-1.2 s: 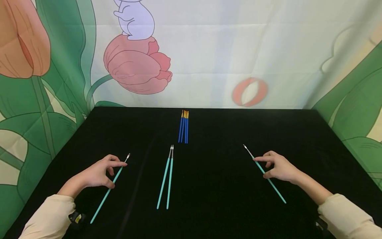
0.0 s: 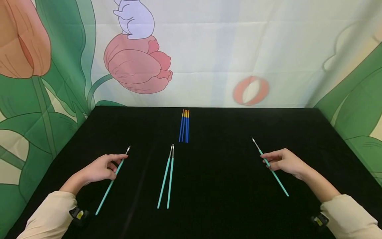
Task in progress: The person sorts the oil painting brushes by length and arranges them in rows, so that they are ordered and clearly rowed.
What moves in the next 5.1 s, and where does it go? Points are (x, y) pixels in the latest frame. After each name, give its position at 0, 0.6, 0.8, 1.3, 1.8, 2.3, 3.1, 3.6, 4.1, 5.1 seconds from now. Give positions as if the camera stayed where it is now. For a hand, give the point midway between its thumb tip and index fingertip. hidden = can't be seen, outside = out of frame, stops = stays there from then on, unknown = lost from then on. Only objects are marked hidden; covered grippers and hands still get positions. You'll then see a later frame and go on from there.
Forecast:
long teal paintbrush: (112, 181) (120, 179) (122, 177) (129, 174) (136, 172) (143, 172) (153, 174) (157, 175) (162, 175) (174, 174)
long teal paintbrush: (270, 167) (270, 166) (269, 165) (267, 165) (265, 165) (264, 164) (263, 164) (264, 163) (262, 163) (256, 162)
left hand: (127, 163) (133, 161) (134, 159) (139, 156) (144, 154) (151, 154) (160, 155) (165, 157) (168, 158) (179, 158)
right hand: (259, 158) (260, 156) (259, 155) (257, 155) (256, 155) (254, 154) (254, 154) (254, 153) (252, 154) (248, 153)

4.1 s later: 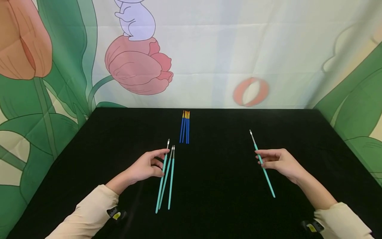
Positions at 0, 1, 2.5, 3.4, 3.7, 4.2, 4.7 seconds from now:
long teal paintbrush: (162, 176) (175, 175) (179, 180) stops
long teal paintbrush: (262, 164) (257, 162) (226, 170) (212, 173) (208, 172) (202, 176) (196, 179)
left hand: (169, 158) (180, 159) (185, 167) stops
right hand: (253, 154) (248, 153) (219, 161) (207, 163) (204, 163) (199, 166) (194, 170)

